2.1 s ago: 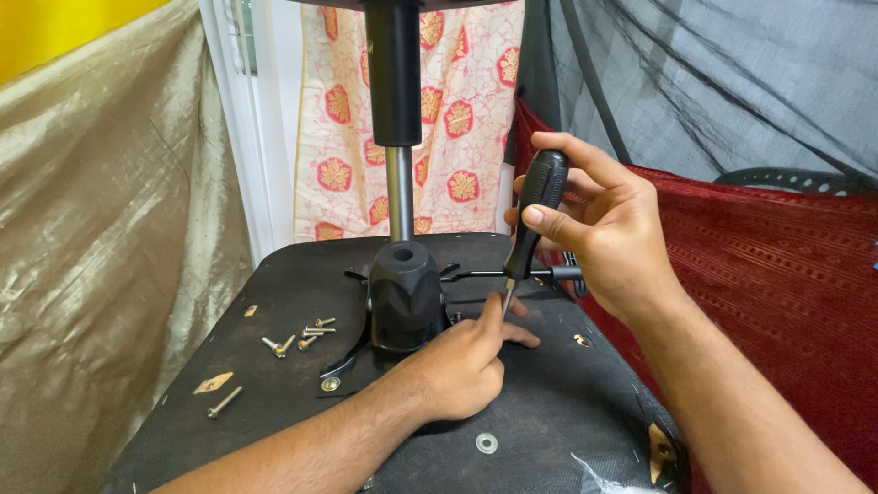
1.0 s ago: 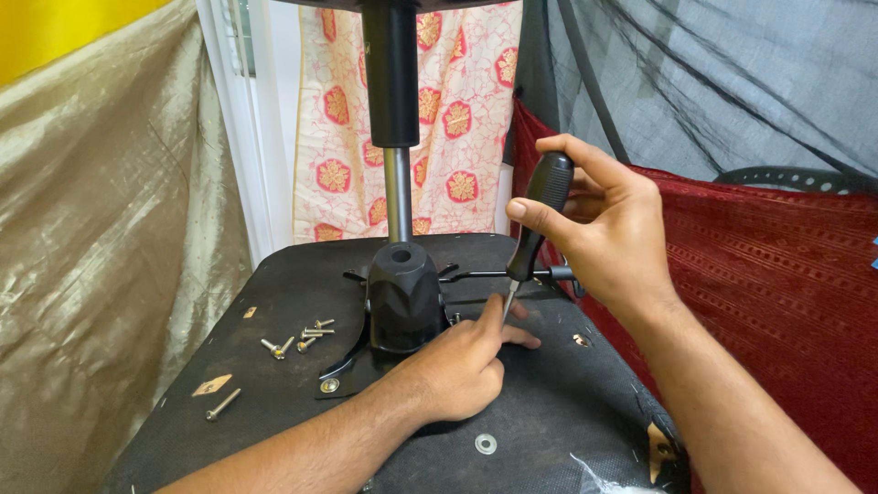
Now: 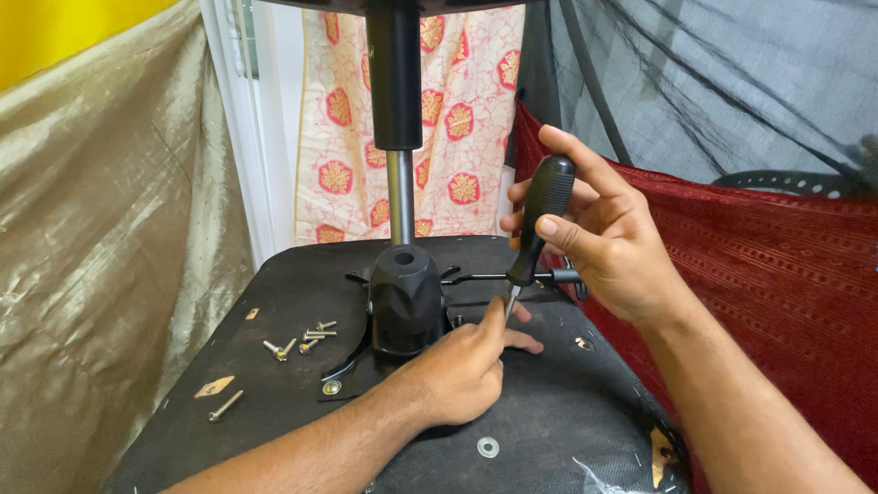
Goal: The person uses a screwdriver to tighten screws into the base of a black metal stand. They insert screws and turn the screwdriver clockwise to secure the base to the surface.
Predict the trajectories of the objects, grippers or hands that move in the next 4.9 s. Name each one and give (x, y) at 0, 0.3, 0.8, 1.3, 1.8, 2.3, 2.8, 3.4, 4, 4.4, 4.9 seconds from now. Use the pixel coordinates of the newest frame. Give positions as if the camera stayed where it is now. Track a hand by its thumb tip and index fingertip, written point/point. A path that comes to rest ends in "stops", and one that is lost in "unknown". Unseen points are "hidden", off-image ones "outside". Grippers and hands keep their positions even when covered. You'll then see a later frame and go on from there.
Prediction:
black-handled screwdriver: (539, 224) (541, 225) (560, 232) (543, 227) (546, 227) (527, 221) (533, 224) stops
right hand: (538, 224)/(544, 131) (531, 224)/(542, 146) (518, 207)/(551, 172) (533, 218)/(532, 145) (522, 209)/(543, 149) (513, 223)/(523, 134) (516, 228)/(528, 143) (522, 224)/(527, 144) (518, 223)/(539, 155) (535, 234)/(535, 147) (523, 230)/(532, 150)

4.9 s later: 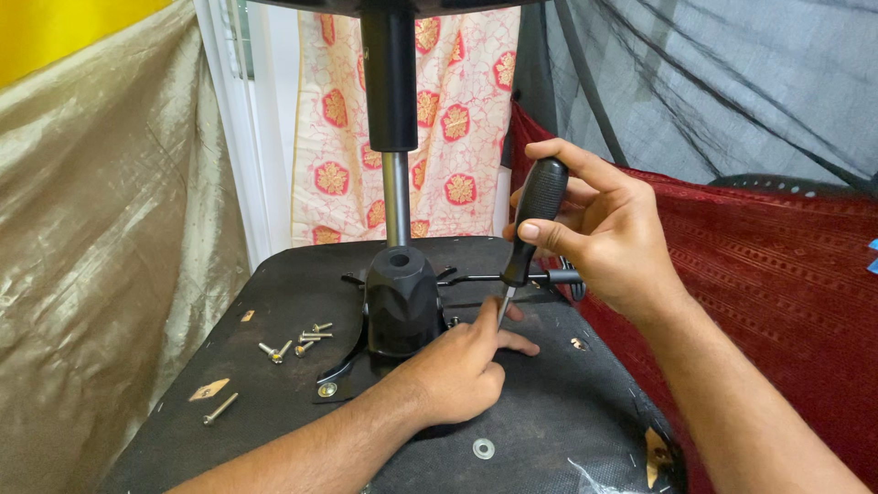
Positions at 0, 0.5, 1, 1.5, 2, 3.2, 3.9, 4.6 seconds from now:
right hand: (519, 230)/(528, 150) (536, 213)/(536, 143) (525, 224)/(541, 154) (537, 224)/(539, 135) (509, 213)/(531, 147) (528, 226)/(534, 138) (531, 227)/(537, 145) (532, 226)/(539, 143)

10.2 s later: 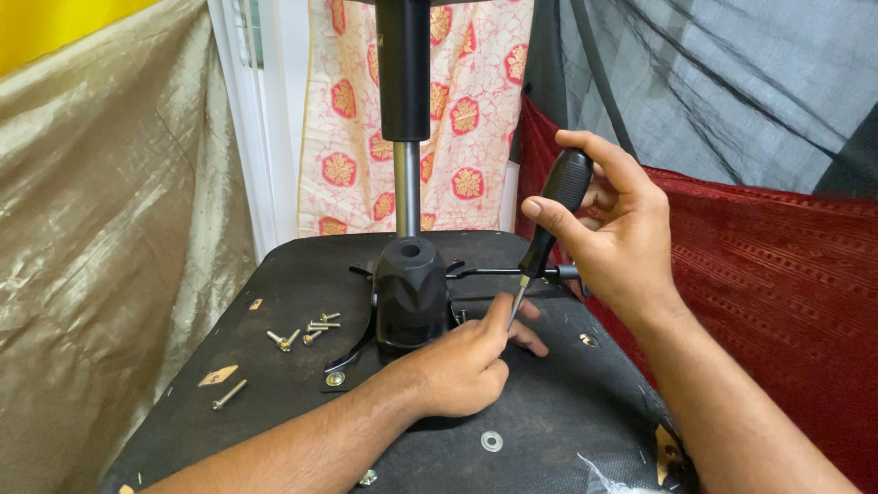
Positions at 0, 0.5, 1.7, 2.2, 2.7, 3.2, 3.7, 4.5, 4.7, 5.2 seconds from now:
right hand: (529, 209)/(561, 140) (544, 215)/(552, 134) (529, 222)/(557, 144) (525, 220)/(547, 133) (534, 224)/(546, 128) (534, 227)/(552, 144) (536, 221)/(555, 143) (531, 228)/(552, 143) (526, 220)/(573, 152) (518, 232)/(544, 141)

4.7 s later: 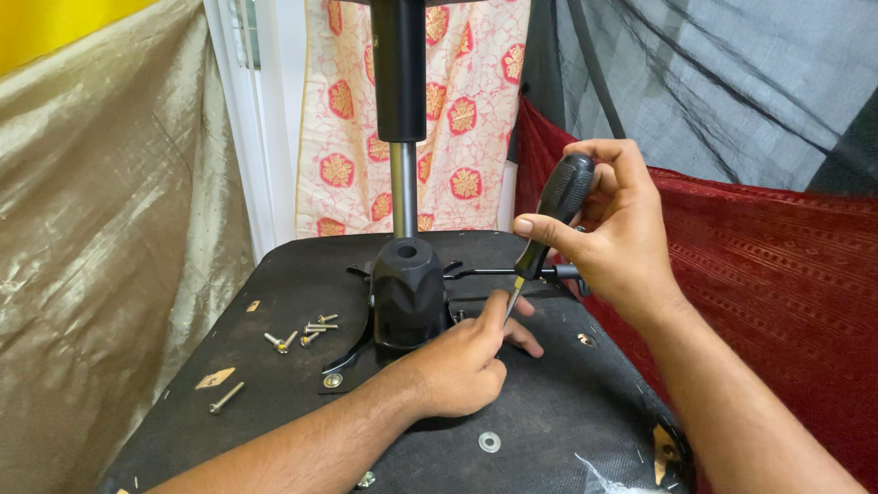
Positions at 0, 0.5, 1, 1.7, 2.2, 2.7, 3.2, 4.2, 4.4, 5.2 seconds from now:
black-handled screwdriver: (550, 220) (536, 219) (558, 203) (529, 222) (507, 224) (523, 225) (539, 228) (533, 227) (546, 230) (532, 227)
left hand: (485, 364)/(522, 308) (486, 370)/(513, 309) (507, 330)/(527, 267) (391, 182)/(435, 111) (471, 358)/(502, 301) (483, 366)/(491, 339) (482, 360)/(490, 343) (481, 358)/(505, 341) (490, 361)/(503, 342) (493, 362)/(504, 348)
right hand: (521, 221)/(568, 154) (514, 233)/(539, 143) (538, 203)/(582, 113) (496, 218)/(540, 128) (499, 218)/(516, 124) (501, 222)/(525, 139) (520, 210)/(555, 151) (518, 213)/(526, 147) (537, 204)/(549, 155) (531, 213)/(532, 141)

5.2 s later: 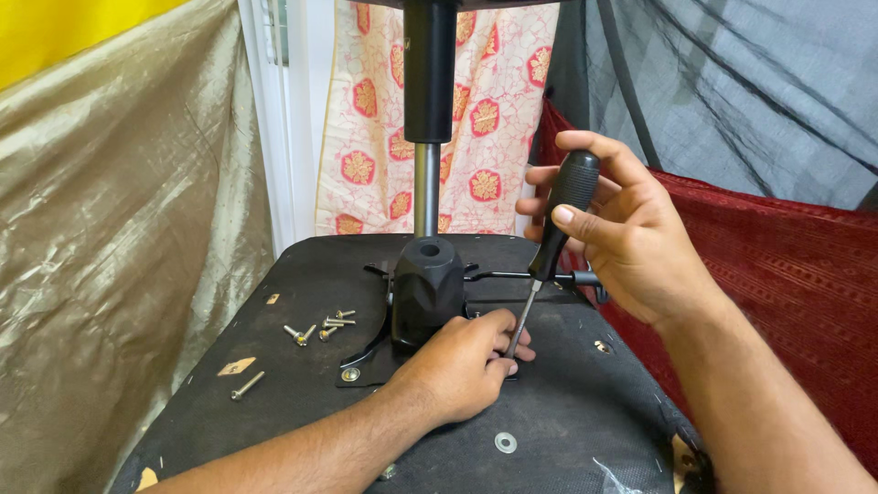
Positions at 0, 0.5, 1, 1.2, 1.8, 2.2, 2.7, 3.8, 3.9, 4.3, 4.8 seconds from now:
black-handled screwdriver: (558, 226) (560, 226) (552, 225) (553, 225) (545, 227) (535, 229) (547, 236) (550, 229) (548, 228) (549, 229) (541, 214)
left hand: (511, 361)/(523, 347) (510, 362)/(522, 345) (502, 358)/(510, 345) (499, 357)/(511, 340) (495, 356)/(513, 341) (516, 381)/(513, 325) (531, 424)/(519, 300) (417, 231)/(442, 249) (416, 233)/(437, 255) (415, 235)/(433, 263) (420, 236)/(440, 260)
right hand: (557, 212)/(561, 140) (550, 213)/(565, 142) (553, 218)/(556, 141) (541, 213)/(558, 142) (541, 225)/(551, 138) (538, 231)/(541, 139) (518, 228)/(531, 176) (521, 214)/(528, 200) (521, 216)/(525, 198) (519, 217)/(529, 199) (515, 189)/(518, 175)

